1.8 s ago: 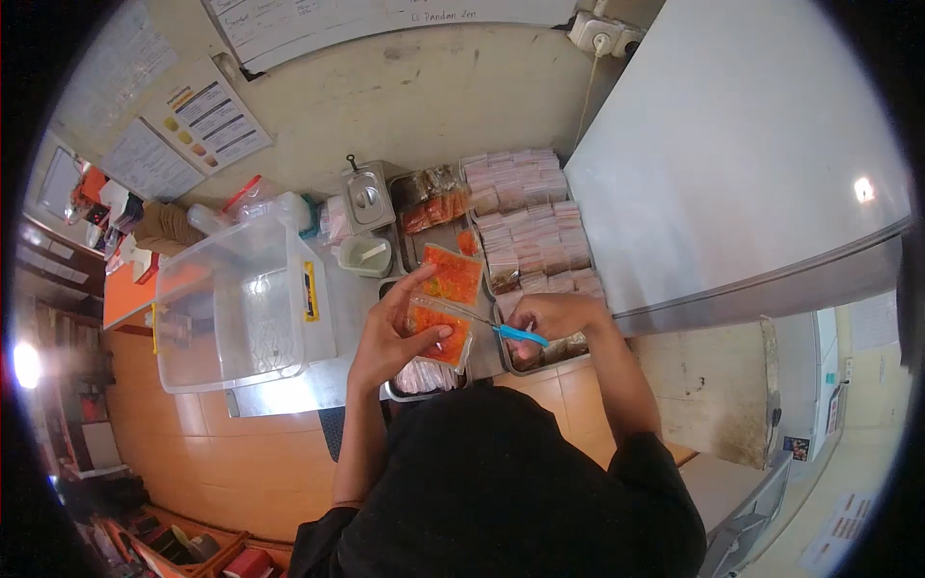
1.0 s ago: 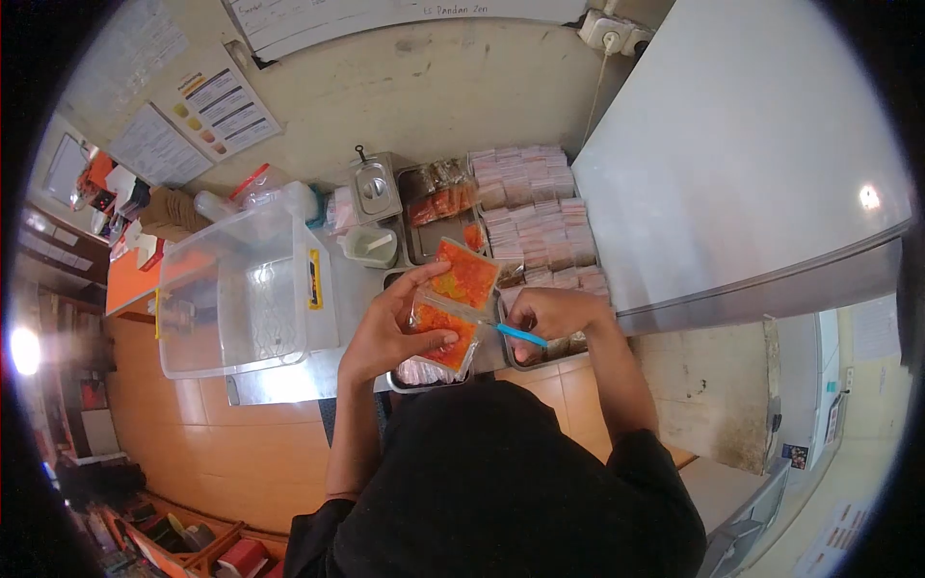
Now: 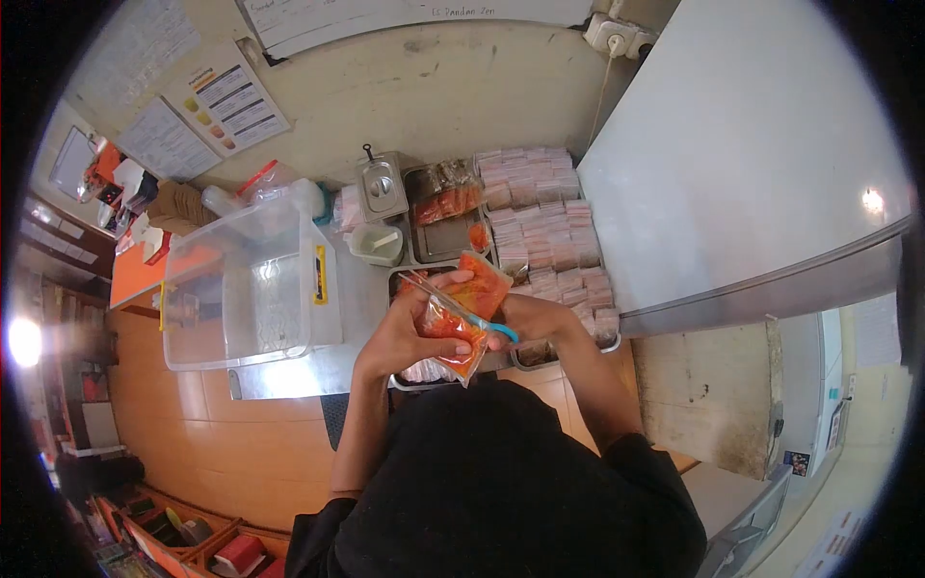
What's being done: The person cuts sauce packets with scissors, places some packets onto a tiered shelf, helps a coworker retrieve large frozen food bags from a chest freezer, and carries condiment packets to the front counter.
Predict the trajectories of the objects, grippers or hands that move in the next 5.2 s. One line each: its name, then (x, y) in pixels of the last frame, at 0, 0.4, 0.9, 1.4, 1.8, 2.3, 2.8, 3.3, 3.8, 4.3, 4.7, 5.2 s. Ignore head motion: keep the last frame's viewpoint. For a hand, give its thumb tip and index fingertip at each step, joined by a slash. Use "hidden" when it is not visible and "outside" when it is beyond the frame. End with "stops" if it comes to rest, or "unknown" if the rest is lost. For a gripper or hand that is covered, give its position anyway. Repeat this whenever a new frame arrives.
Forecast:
blue-handled scissors: (474, 318) (458, 316) (498, 323) (559, 333) (592, 365) (584, 352) (564, 354) (528, 320) (520, 321) (516, 327) (503, 325) (481, 320)
pair of orange sauce packets: (461, 314) (454, 313) (430, 314) stops
bunch of orange sauce packets: (478, 236) (478, 236) (478, 236) (478, 236) (473, 236) (468, 236) (463, 244) (468, 282) (470, 291) (481, 299) (482, 300) (486, 310)
left hand: (465, 348)/(463, 272) (453, 345)/(455, 277) (426, 313)/(428, 278) (475, 248)/(473, 227) (482, 223)/(478, 218) (460, 230)/(465, 227) (453, 235)/(444, 214) (473, 314)/(470, 251) (472, 328)/(474, 259) (477, 340)/(480, 262) (476, 342)/(482, 263) (478, 359)/(490, 280)
right hand: (483, 348)/(466, 324) (468, 333)/(462, 339) (524, 338)/(520, 357) (578, 343)/(565, 364) (609, 374)/(587, 395) (603, 363)/(584, 386) (578, 367)/(568, 385) (535, 348)/(545, 338) (533, 349)/(549, 338) (534, 358)/(537, 347) (521, 362)/(527, 347) (498, 357)/(460, 318)

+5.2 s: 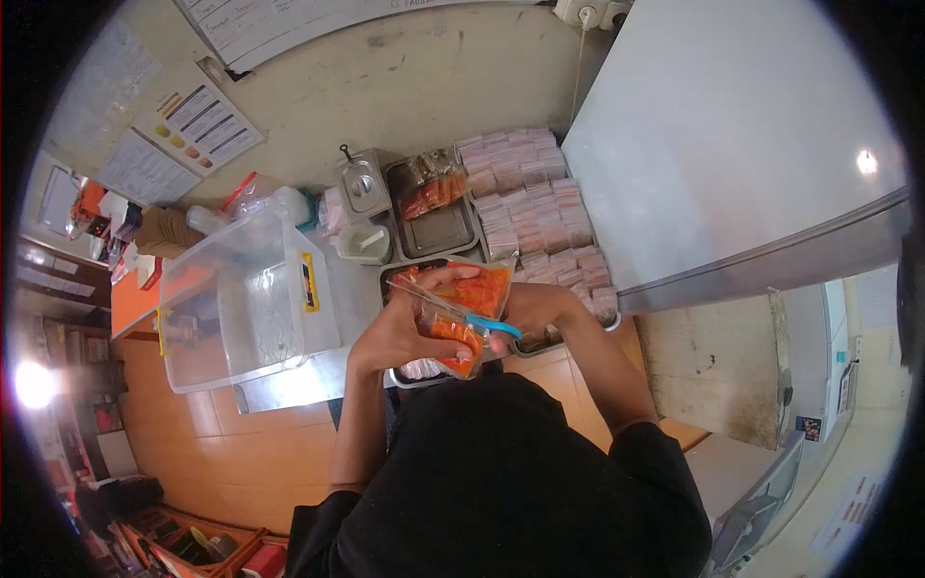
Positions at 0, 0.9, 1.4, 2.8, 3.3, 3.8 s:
blue-handled scissors: (468, 316) (488, 325) (468, 304) (469, 293) stops
bunch of orange sauce packets: (465, 312) (377, 331) (381, 344) (418, 361) (390, 361) (365, 383)
left hand: (467, 358)/(473, 275) (385, 325)/(380, 305) (384, 334)/(380, 323) (346, 317)/(392, 306) (367, 338)/(402, 332) (341, 367)/(364, 349)
right hand: (488, 354)/(448, 316) (474, 329)/(498, 342) (452, 303)/(464, 307) (417, 352)/(416, 340) (419, 296)/(423, 281) (415, 291)/(412, 282)

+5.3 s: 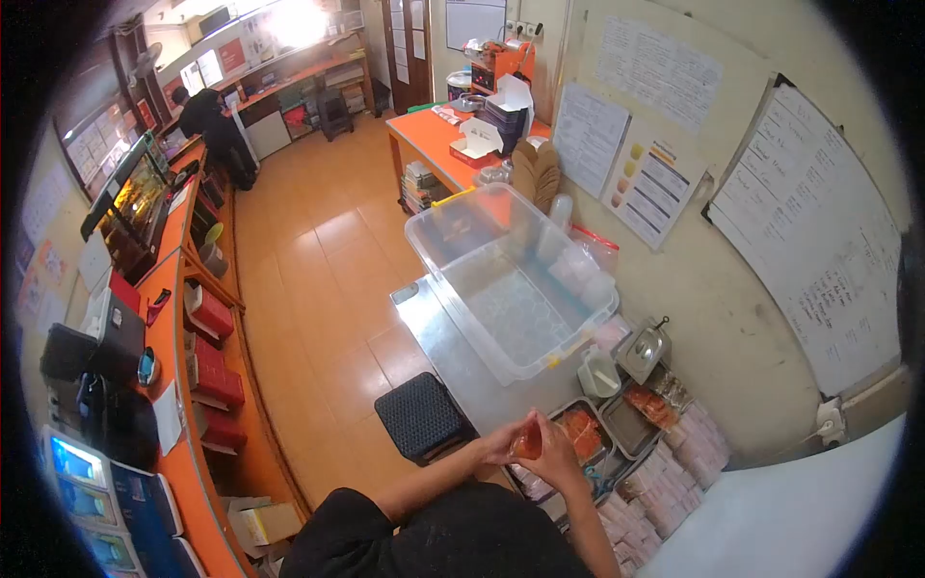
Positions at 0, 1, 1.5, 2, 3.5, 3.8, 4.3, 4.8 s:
bunch of orange sauce packets: (528, 441) (519, 430) (532, 431) (523, 431) (515, 431) (524, 432) (509, 431) (524, 431)
left hand: (531, 411)/(553, 428) (517, 400)/(539, 414) (529, 398)/(554, 417) (516, 402)/(544, 416) (513, 406)/(532, 411) (522, 406)/(545, 414) (504, 400)/(530, 413) (518, 406)/(545, 417)
right hand: (512, 459)/(538, 407) (573, 454)/(577, 454) (559, 424)/(565, 423) (591, 437)/(598, 428) (581, 420)/(580, 419) (538, 432)/(542, 429) (566, 434)/(577, 432) (564, 418)/(578, 411)

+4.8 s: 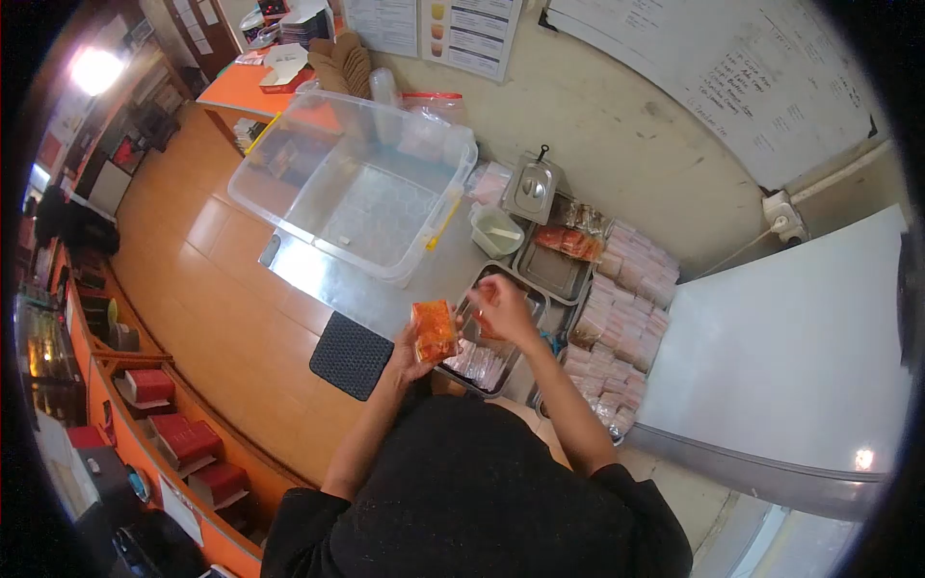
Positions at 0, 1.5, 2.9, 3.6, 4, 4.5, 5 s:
bunch of orange sauce packets: (434, 331) (410, 330) (410, 323) (417, 324) (426, 322) (410, 331) (408, 329)
left hand: (412, 309)/(450, 304) (400, 322)/(418, 311) (382, 308)/(416, 291) (395, 301)/(418, 287) (401, 303)/(430, 289) (381, 315)/(413, 301) (381, 312)/(412, 298)
right hand: (470, 298)/(484, 282) (508, 277)/(510, 273) (489, 305)/(495, 277) (474, 295)/(469, 283) (431, 315)/(450, 283) (489, 316)/(502, 303) (493, 304)/(494, 280)

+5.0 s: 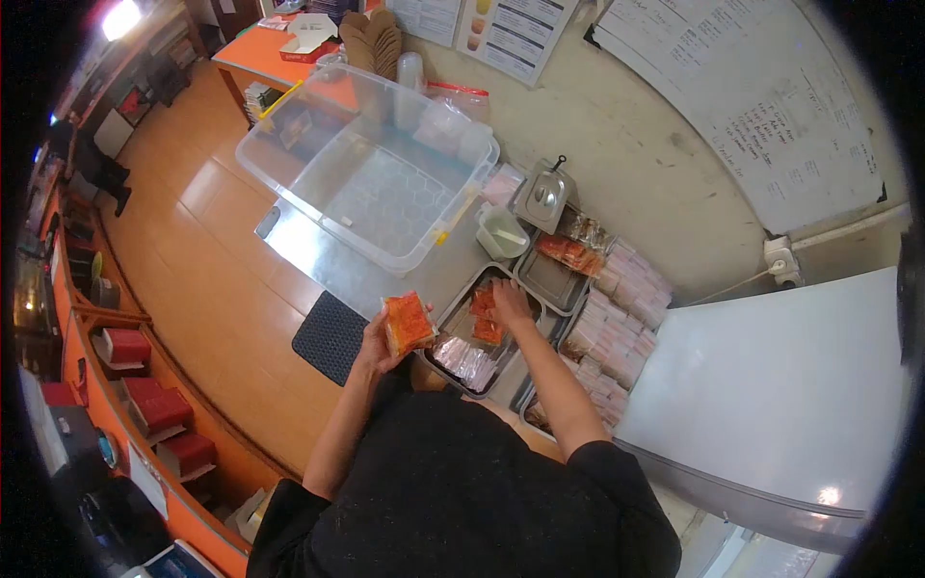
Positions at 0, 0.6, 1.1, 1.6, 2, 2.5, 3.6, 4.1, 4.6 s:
bunch of orange sauce packets: (408, 322) (400, 317) (401, 316) (402, 318) (400, 320) (396, 327) (399, 320) (386, 325) (375, 329)
small bunch of orange sauce packets: (486, 321) (486, 321) (491, 318) (507, 301) (493, 305) (480, 307) (487, 304) (489, 303) (479, 300)
left hand: (383, 302)/(415, 291) (374, 297)/(407, 285) (374, 295)/(405, 283) (375, 299)/(407, 285) (376, 302)/(408, 287) (371, 308)/(402, 293) (374, 304)/(406, 292) (359, 307)/(390, 291) (349, 314)/(381, 298)
right hand: (490, 306)/(494, 282) (505, 299)/(501, 289) (502, 303)/(503, 297) (516, 292)/(512, 288) (508, 303)/(512, 286) (487, 303)/(490, 301) (501, 305)/(500, 292) (484, 314)/(501, 292) (476, 303)/(489, 285)

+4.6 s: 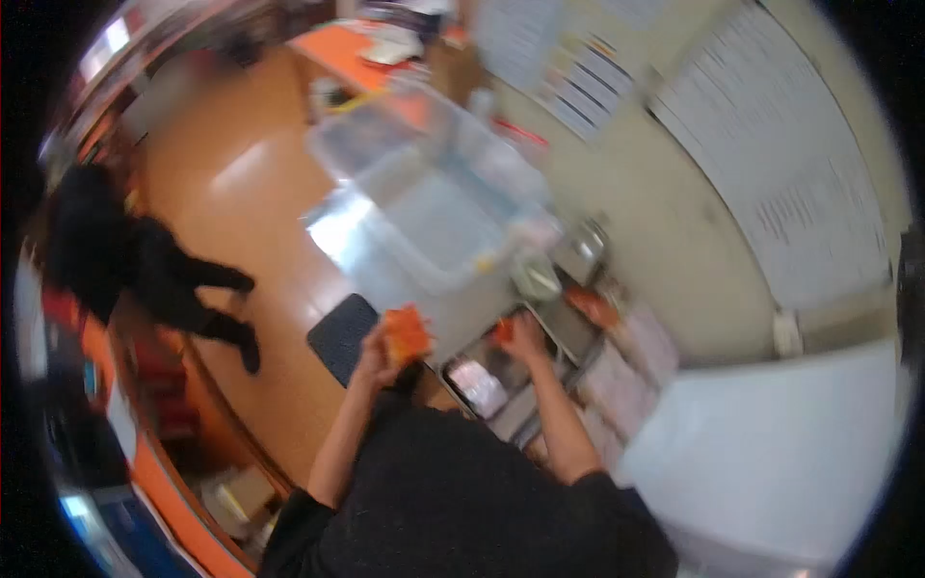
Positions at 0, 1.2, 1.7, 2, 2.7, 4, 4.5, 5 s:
bunch of orange sauce packets: (406, 334) (383, 323) (339, 407) (319, 415) (215, 498) (167, 173) (175, 101) (166, 75)
small bunch of orange sauce packets: (503, 332) (496, 335) (508, 340) (525, 347) (301, 370) (217, 142) (229, 74) (174, 57)
left hand: (387, 314)/(418, 307) (362, 303)/(393, 295) (308, 394)/(336, 372) (283, 408)/(312, 381) (194, 498)/(203, 478) (155, 173)/(172, 160) (162, 104)/(176, 93) (156, 80)/(165, 72)
right hand: (499, 334)/(515, 320) (487, 339)/(503, 317) (496, 346)/(502, 334) (528, 331)/(524, 328) (315, 348)/(292, 342) (224, 123)/(214, 129) (236, 60)/(226, 65) (170, 52)/(168, 57)

